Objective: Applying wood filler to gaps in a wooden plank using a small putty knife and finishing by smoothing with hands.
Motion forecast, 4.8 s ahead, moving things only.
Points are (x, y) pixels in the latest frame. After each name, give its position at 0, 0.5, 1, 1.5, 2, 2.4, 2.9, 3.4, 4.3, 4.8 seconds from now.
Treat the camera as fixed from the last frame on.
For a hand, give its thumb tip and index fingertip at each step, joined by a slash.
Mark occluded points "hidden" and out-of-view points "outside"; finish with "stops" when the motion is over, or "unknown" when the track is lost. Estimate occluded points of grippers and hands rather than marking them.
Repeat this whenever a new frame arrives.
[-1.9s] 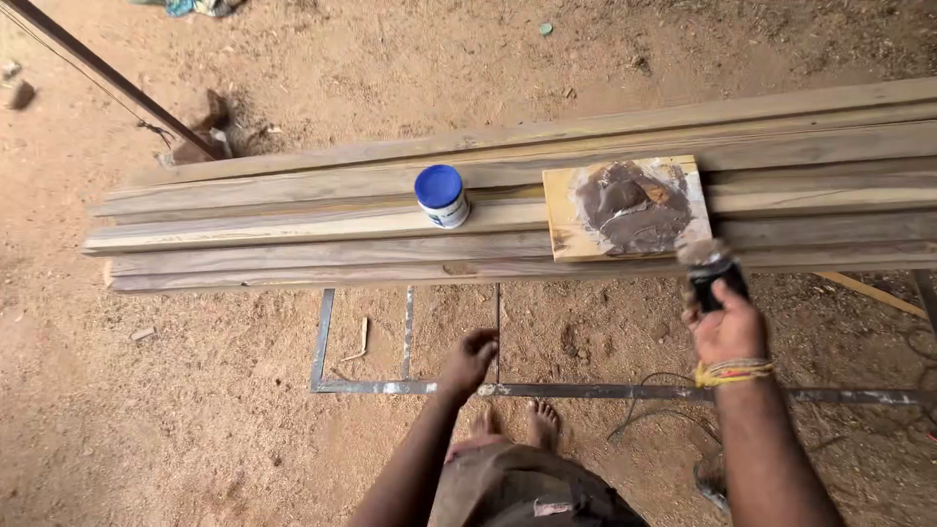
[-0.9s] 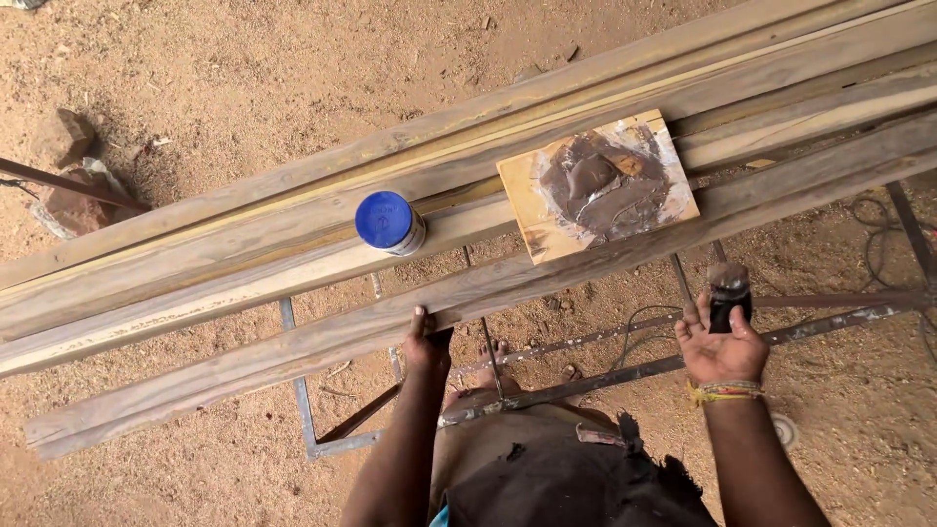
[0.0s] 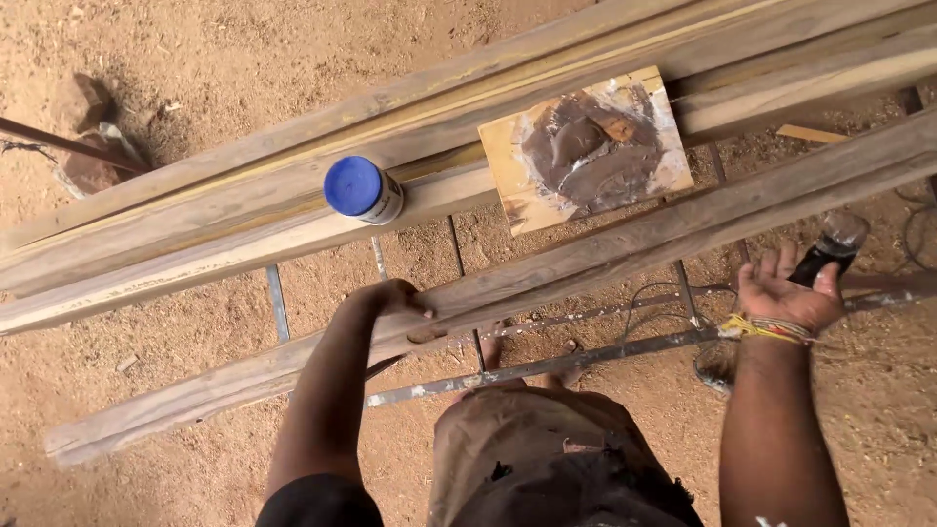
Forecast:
long wooden plank: (564, 272) (578, 313) (551, 338) (534, 345) (532, 347) (543, 339) (535, 342) (504, 357) (512, 348) (516, 348)
black-handled putty knife: (829, 250) (862, 331) (627, 347) (539, 346) (616, 325) (656, 306) (724, 279) (471, 350) (528, 312) (464, 371)
left hand: (432, 317)/(424, 282) (463, 383)/(421, 348) (460, 389)/(429, 352) (451, 390)/(430, 355) (450, 395)/(426, 355) (449, 380)/(420, 336) (449, 389)/(429, 352) (414, 393)/(386, 345) (317, 377)/(316, 377) (316, 377)/(315, 376)
right hand: (833, 266)/(800, 251) (872, 354)/(846, 332) (636, 358)/(626, 337) (550, 363)/(541, 355) (623, 338)/(609, 328) (677, 331)/(649, 315) (719, 290)/(742, 288) (473, 369)/(468, 359) (524, 322)/(536, 321) (469, 386)/(459, 370)

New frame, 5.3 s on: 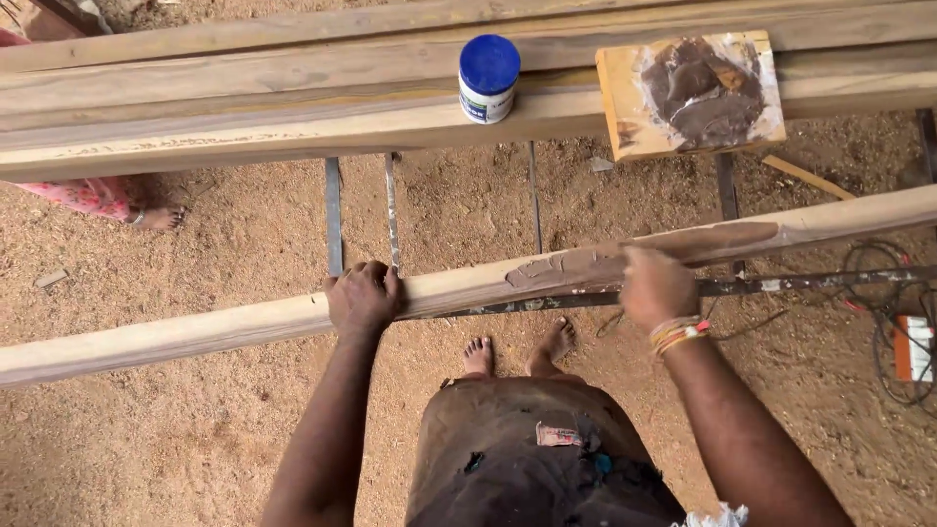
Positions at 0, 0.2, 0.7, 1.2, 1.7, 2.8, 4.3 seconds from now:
long wooden plank: (615, 262) (618, 264) (617, 263) (628, 256) (627, 268) (626, 279) (611, 260)
black-handled putty knife: (631, 258) (570, 264) (634, 250) (802, 228) (863, 225) (786, 272) (470, 282)
left hand: (394, 269)/(385, 272) (393, 273)/(384, 279) (388, 270)/(380, 272) (380, 265)/(373, 266) (379, 272)/(377, 279) (375, 275)/(372, 280) (233, 293)/(237, 292)
right hand: (631, 272)/(627, 260) (572, 267)/(579, 273) (648, 267)/(628, 239) (823, 251)/(795, 238) (860, 237)/(863, 224) (816, 277)/(783, 258) (467, 301)/(459, 273)

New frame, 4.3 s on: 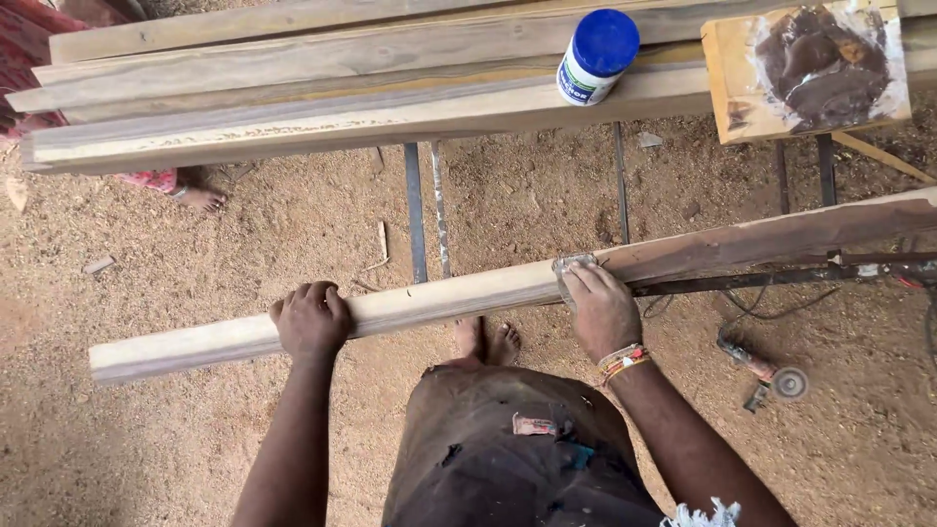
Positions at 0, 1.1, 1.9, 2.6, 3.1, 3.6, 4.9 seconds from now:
long wooden plank: (717, 246) (713, 242) (713, 239) (709, 244) (685, 252) (621, 257) (604, 261)
black-handled putty knife: (575, 272) (578, 244) (554, 264) (663, 231) (419, 304) (431, 317) (373, 296)
left hand: (329, 288)/(329, 287) (330, 293)/(329, 294) (330, 290)/(330, 291) (330, 292)/(329, 295) (332, 290)/(331, 291) (221, 304)/(222, 292) (141, 319)/(144, 316)
right hand: (573, 292)/(563, 264) (582, 262)/(576, 266) (550, 285)/(559, 266) (673, 224)/(655, 238) (430, 319)/(418, 302) (424, 328)/(439, 326) (366, 303)/(370, 305)

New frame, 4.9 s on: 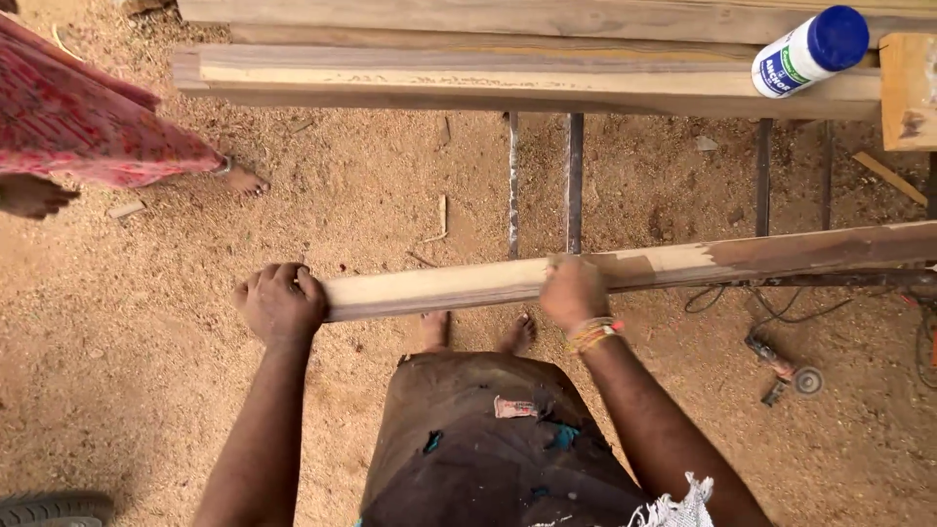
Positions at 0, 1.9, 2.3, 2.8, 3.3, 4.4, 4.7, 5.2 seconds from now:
long wooden plank: (834, 250) (590, 276) (745, 267) (752, 255) (705, 261) (864, 238) (861, 237) (870, 238)
black-handled putty knife: (556, 268) (611, 285) (668, 306) (482, 294) (459, 281) (815, 315) (890, 227) (661, 266)
left hand: (304, 272)/(298, 269) (179, 361)/(179, 348) (381, 301)/(376, 281) (397, 273)/(394, 253) (264, 330)/(259, 313) (668, 298)/(684, 281) (646, 319)/(651, 303) (622, 291)/(634, 273)
right hand: (551, 274)/(548, 277) (607, 292)/(594, 285) (685, 308)/(679, 291) (496, 312)/(485, 299) (457, 298)/(459, 285) (816, 314)/(808, 302) (880, 231)/(880, 227) (668, 274)/(661, 264)

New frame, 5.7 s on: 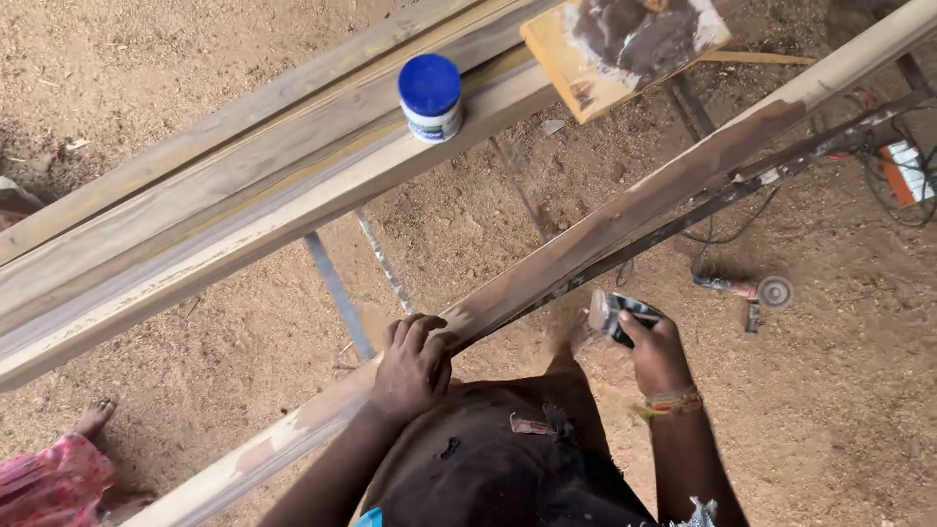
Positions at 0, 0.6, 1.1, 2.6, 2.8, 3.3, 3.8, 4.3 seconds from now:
long wooden plank: (622, 217) (656, 196) (643, 201) (677, 196) (670, 195) (667, 188) (663, 198) (664, 190)
black-handled putty knife: (621, 316) (889, 91) (901, 63) outside (861, 58) (869, 52) outside (789, 110)
left hand: (446, 356)/(448, 335) (703, 250)/(698, 228) (710, 153)/(681, 116) (712, 147)/(687, 131) (718, 145)/(691, 127) (716, 143)/(690, 128) (712, 152)/(683, 138) (722, 141)/(699, 124)
right hand: (621, 314)/(616, 316) (883, 91)/(870, 95) (914, 70)/(891, 60) outside (859, 68)/(849, 69) (884, 69)/(862, 69) outside (807, 104)/(795, 107)

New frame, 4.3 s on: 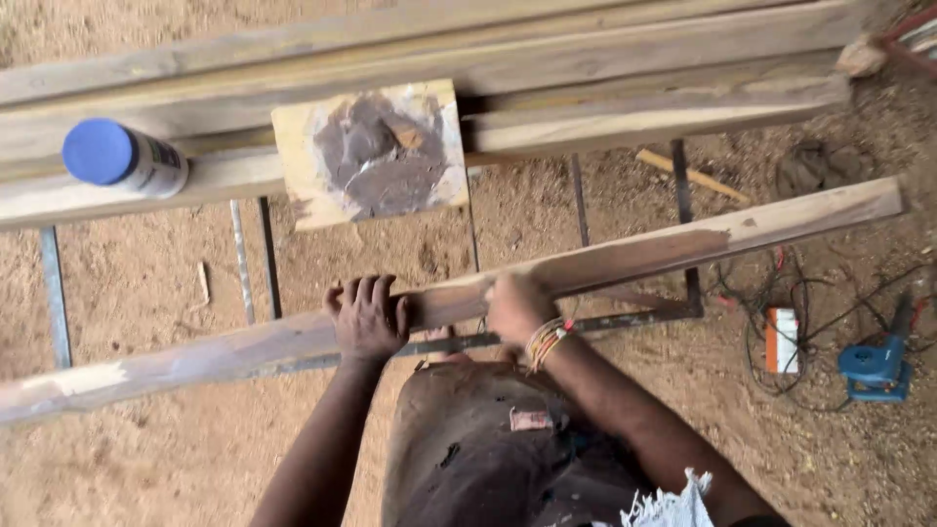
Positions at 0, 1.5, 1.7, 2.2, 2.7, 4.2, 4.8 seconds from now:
long wooden plank: (366, 319) (372, 327) (401, 319) (444, 306) (443, 298) (372, 326) (369, 325)
black-handled putty knife: (495, 291) (609, 282) (766, 236) (832, 223) (879, 192) (481, 118) (590, 292)
left hand: (402, 303)/(389, 277) (403, 314)/(389, 279) (458, 300)/(439, 267) (518, 259)/(497, 237) (515, 255)/(498, 233) (447, 360)/(432, 332) (189, 392)/(187, 333)
right hand: (509, 293)/(504, 290) (603, 284)/(600, 269) (770, 257)/(759, 240) (848, 238)/(829, 223) (869, 209)/(865, 194) (474, 116)/(485, 105) (595, 302)/(588, 290)

